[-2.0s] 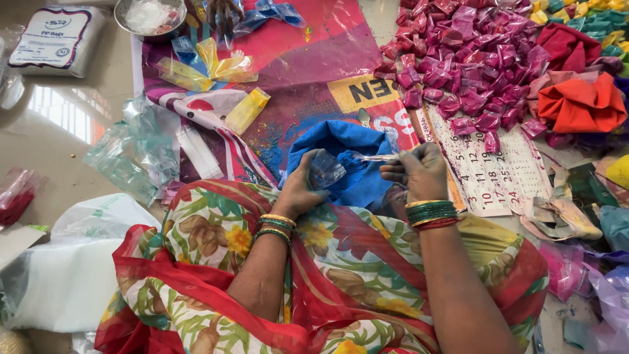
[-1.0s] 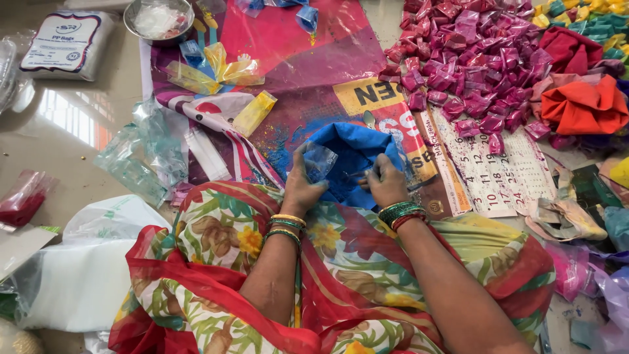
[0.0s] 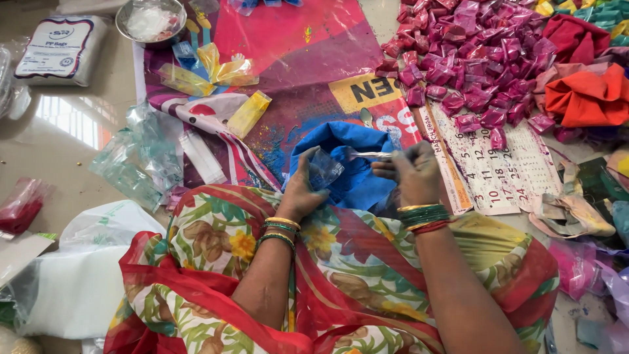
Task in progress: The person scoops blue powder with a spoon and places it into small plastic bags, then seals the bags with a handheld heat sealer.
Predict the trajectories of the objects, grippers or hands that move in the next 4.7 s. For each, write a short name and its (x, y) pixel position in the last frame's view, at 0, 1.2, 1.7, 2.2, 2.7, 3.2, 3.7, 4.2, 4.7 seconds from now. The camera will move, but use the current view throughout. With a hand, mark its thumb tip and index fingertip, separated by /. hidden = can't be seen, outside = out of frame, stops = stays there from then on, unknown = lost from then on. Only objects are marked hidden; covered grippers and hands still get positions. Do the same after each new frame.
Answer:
small metal spoon: (371, 154) (362, 176) (379, 156) (360, 167) (362, 184) (378, 161) (339, 175) (376, 168) hidden
small clear plastic bag with blue powder: (323, 169) (311, 164) (323, 168) (323, 168) (315, 165) (319, 167) (322, 171) (321, 170) (338, 173)
left hand: (327, 193)/(317, 148) (321, 180)/(299, 140) (329, 191)/(314, 143) (329, 192)/(314, 143) (323, 186)/(303, 142) (325, 190)/(308, 142) (329, 194)/(316, 144) (327, 190)/(311, 144) (337, 197)/(317, 145)
right hand: (396, 151)/(403, 154) (382, 167)/(389, 168) (411, 154)/(419, 152) (373, 163)/(373, 162) (370, 174)/(376, 174) (407, 157)/(415, 155) (351, 169)/(355, 168) (376, 169)/(389, 157) (348, 179)/(348, 177)

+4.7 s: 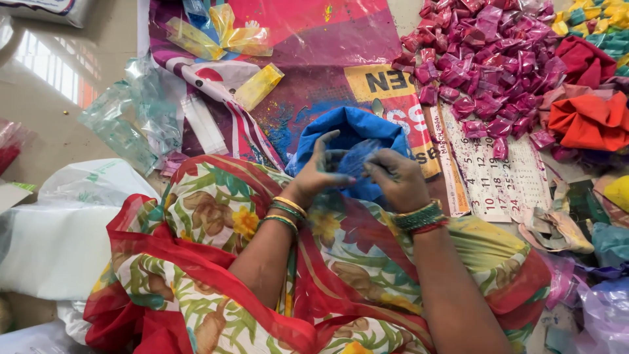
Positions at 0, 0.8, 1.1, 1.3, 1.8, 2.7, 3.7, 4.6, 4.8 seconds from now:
small metal spoon: hidden hidden hidden hidden hidden hidden (414, 151) (377, 170) (380, 177)
small clear plastic bag with blue powder: (358, 160) (357, 165) (360, 162) (359, 162) (361, 172) (368, 180) (346, 155) (324, 153) (327, 152)
left hand: (352, 184)/(339, 128) (338, 156)/(342, 154) (340, 156)/(350, 138) (336, 154)/(346, 140) (339, 154)/(356, 149) (369, 206)/(373, 173) (351, 191)/(352, 165) (294, 141)/(331, 149) (298, 142)/(332, 149)
right hand: (368, 167)/(368, 166) (375, 169)/(376, 157) (375, 167)/(366, 151) (371, 172)/(366, 150) (378, 164)/(376, 155) (377, 190)/(377, 184) (401, 154)/(404, 144) (392, 167)/(389, 162) (389, 170)/(384, 170)

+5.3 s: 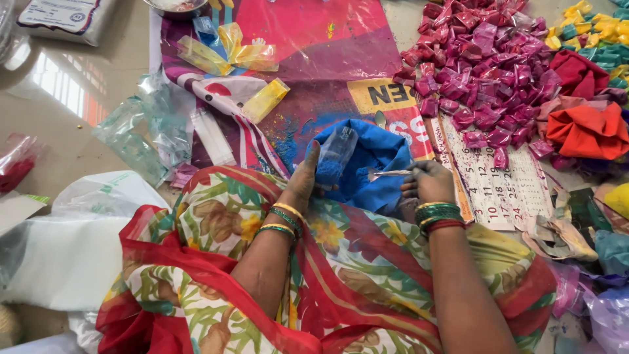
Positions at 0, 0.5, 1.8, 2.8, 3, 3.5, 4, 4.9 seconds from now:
small metal spoon: (391, 173) (404, 150) (378, 167) (375, 172) (370, 176) (394, 162) (376, 144) (378, 169)
small clear plastic bag with blue powder: (334, 159) (346, 165) (317, 145) (317, 152) (319, 151) (328, 152) (341, 154) (356, 170)
left hand: (312, 140)/(336, 158) (324, 148)/(340, 173) (336, 173)/(336, 150) (212, 320)/(223, 298) (205, 317)/(215, 304) (213, 331)/(228, 308) (282, 273)/(282, 254) (360, 185)/(358, 176)
right hand: (415, 169)/(409, 167) (438, 146)/(431, 145) (397, 166)/(392, 160) (389, 169)/(383, 166) (380, 172)/(376, 170) (422, 163)/(418, 160) (402, 145)/(395, 136) (365, 182)/(368, 176)

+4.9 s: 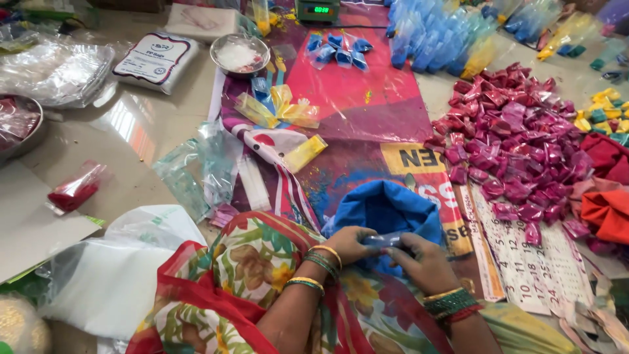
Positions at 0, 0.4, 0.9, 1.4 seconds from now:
small clear plastic bag with blue powder: (383, 242) (374, 183) (319, 68) (319, 68)
left hand: (382, 252)/(380, 242) (304, 165)/(303, 165) (254, 189)/(250, 194) (327, 167)/(298, 155)
right hand: (389, 251)/(392, 245) (403, 182)/(401, 180) (347, 87)/(346, 79) (266, 211)/(256, 195)

